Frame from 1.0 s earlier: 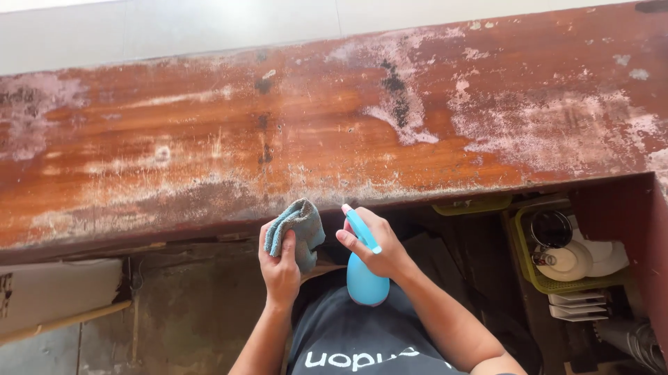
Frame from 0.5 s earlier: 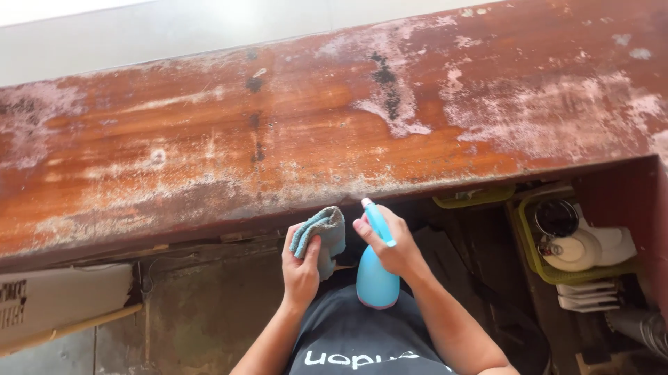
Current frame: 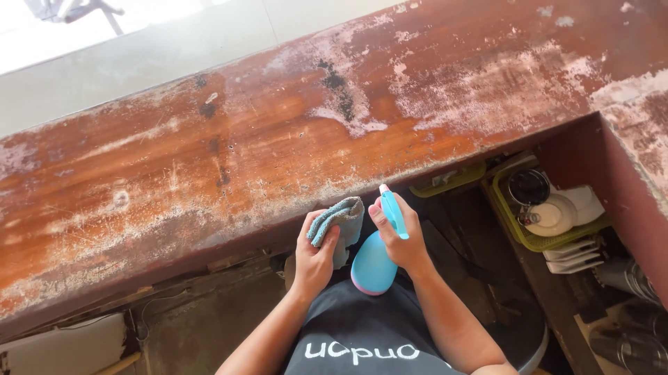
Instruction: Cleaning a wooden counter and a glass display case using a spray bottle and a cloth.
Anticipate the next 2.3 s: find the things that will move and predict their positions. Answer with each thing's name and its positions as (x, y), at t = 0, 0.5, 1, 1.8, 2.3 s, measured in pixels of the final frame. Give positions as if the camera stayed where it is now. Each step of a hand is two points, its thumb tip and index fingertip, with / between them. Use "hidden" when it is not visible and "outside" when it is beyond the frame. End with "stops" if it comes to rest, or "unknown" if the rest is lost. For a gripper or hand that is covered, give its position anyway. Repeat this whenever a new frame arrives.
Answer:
blue spray bottle: (379, 250) (333, 238) (329, 257) (397, 231) (418, 172)
folded blue-gray cloth: (339, 226) (290, 232) (237, 240) (351, 217) (372, 189)
left hand: (342, 226)/(341, 218) (290, 231)/(289, 224) (232, 242)/(230, 234) (353, 219)/(351, 210) (378, 191)/(376, 181)
right hand: (370, 207)/(374, 215) (310, 200)/(315, 208) (290, 234)/(299, 235) (380, 200)/(390, 197) (397, 156)/(413, 133)

